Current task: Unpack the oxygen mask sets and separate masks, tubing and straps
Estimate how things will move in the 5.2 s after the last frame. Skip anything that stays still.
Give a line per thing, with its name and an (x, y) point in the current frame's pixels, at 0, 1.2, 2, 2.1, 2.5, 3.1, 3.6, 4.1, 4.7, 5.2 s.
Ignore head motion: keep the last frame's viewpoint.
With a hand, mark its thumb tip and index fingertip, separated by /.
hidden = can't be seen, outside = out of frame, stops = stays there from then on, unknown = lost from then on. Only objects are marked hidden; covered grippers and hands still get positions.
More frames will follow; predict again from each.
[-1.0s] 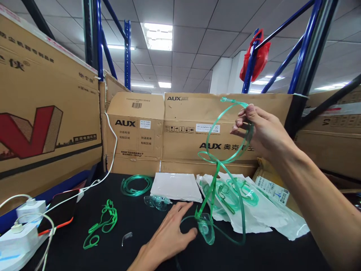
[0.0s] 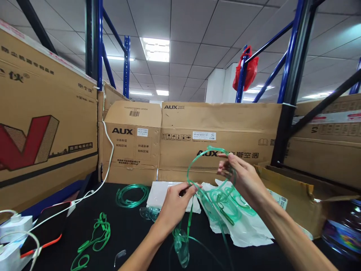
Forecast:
green oxygen tubing: (210, 177) (215, 181) (205, 190) (208, 192) (213, 213) (206, 206) (193, 153) (136, 160) (132, 191) (132, 193)
clear green oxygen mask: (181, 247) (183, 246) (185, 246) (184, 247) (180, 246) (169, 247) stops
green elastic strap: (190, 215) (191, 223) (196, 225) (201, 227) (196, 233) (176, 263) stops
left hand: (197, 184)/(202, 189) (201, 215)/(199, 218) (192, 197)/(195, 204) (190, 196)/(192, 202) (197, 210)/(194, 214) (193, 196)/(189, 194) (177, 170)/(179, 175) (127, 157)/(136, 169) (116, 186)/(113, 188) (115, 190)/(112, 188)
right hand: (229, 153)/(220, 155) (232, 145)/(227, 153) (219, 159)/(221, 168) (223, 163)/(225, 171) (221, 192)/(219, 197) (195, 243)/(196, 246) (196, 137)/(201, 145) (148, 159)/(149, 160) (149, 179)/(151, 178) (144, 184)/(147, 181)

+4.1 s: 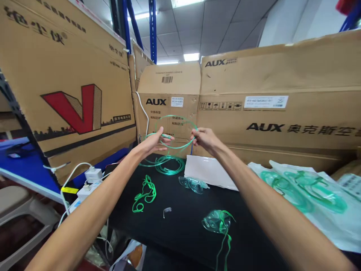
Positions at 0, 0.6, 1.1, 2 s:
green oxygen tubing: (175, 132) (170, 163) (169, 165) (175, 164)
left hand: (165, 130)/(174, 143) (156, 157)/(153, 158) (154, 160)/(152, 159) (167, 151)/(166, 152)
right hand: (186, 133)/(187, 133) (186, 154)/(187, 153) (180, 158)/(182, 155) (190, 151)/(191, 151)

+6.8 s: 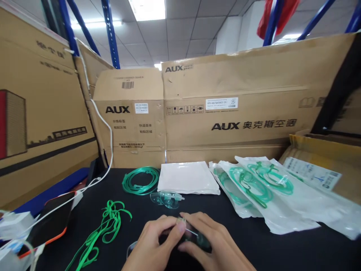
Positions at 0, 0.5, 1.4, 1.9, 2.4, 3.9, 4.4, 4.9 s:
clear green oxygen mask: (196, 237) (186, 236) (185, 235) (188, 225) (186, 224) (190, 237) stops
small metal nose clip: (189, 230) (180, 226) (180, 228) (182, 217) (180, 217) (178, 226) (161, 238) (145, 250)
left hand: (186, 224)/(190, 238) (177, 222)/(179, 229) (182, 224)/(184, 228) (178, 215)/(175, 216) (178, 222)/(180, 227) (178, 221)/(175, 239) unknown
right hand: (182, 240)/(177, 215) (181, 225)/(176, 220) (183, 226)/(172, 228) (183, 214)/(175, 210) (181, 218)/(172, 210) (178, 241)/(175, 212) unknown

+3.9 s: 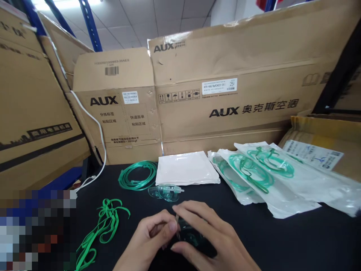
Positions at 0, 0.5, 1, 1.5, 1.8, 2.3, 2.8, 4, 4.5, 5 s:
clear green oxygen mask: (191, 233) (177, 244) (170, 249) (157, 260) (176, 249) (181, 248) (181, 238) (169, 198) (170, 198) (172, 199)
small metal nose clip: (177, 223) (157, 239) (139, 254) (122, 267) (126, 260) (131, 267) hidden (135, 250) (133, 249) (132, 252)

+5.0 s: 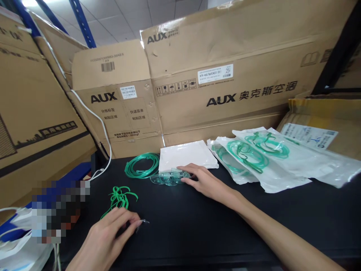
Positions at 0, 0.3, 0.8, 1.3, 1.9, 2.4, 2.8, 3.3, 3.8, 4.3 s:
white and clear plastic pouch: (275, 150) (275, 150) (275, 150) (275, 150) (275, 150) (275, 150) (275, 150) (275, 150) (263, 118) (207, 156)
oxygen mask set with coiled tubing and strap: (267, 145) (267, 145) (267, 145) (267, 145) (267, 145) (267, 145) (267, 145) (267, 145) (257, 116) (199, 157)
left hand: (140, 223)/(139, 223) (146, 224)/(139, 214) (140, 218)/(142, 221) (161, 181)/(164, 174) (164, 176)/(168, 173) (200, 176)/(191, 194) (204, 163)/(192, 186) (227, 176)/(217, 198) (196, 134)/(209, 150) (178, 142)/(184, 147)
right hand: (182, 178)/(176, 168) (182, 179)/(176, 169) (182, 178)/(175, 169) (181, 177)/(174, 167) (181, 174)/(170, 169) (173, 217)/(175, 207) (256, 177)/(240, 164) (323, 153)/(303, 142) (323, 91)/(302, 89) (239, 131)/(251, 142)

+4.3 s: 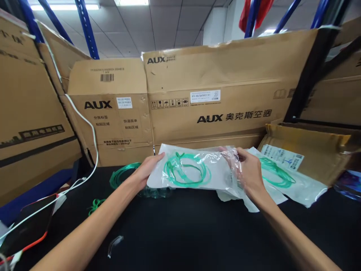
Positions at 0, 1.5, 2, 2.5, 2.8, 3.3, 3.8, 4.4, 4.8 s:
white and clear plastic pouch: (195, 170) (178, 169) (179, 170) (174, 169) stops
oxygen mask set with coiled tubing and strap: (186, 170) (229, 155) (224, 159) (205, 184) (191, 233) (188, 233) (188, 239) (182, 234) (180, 237)
left hand: (167, 155)/(172, 160) (183, 171)/(176, 162) (189, 172)/(189, 165) (178, 181)/(178, 170) (166, 222)/(169, 213) (166, 240)/(166, 233) (155, 225)/(160, 237) (151, 222)/(155, 235) (172, 218)/(171, 228)
right hand: (221, 150)/(231, 160) (229, 149)/(231, 153) (227, 152)/(229, 156) (218, 176)/(219, 182) (197, 222)/(197, 226) (197, 205)/(196, 211) (185, 242)/(187, 249) (175, 245)/(180, 251) (178, 247)/(184, 248)

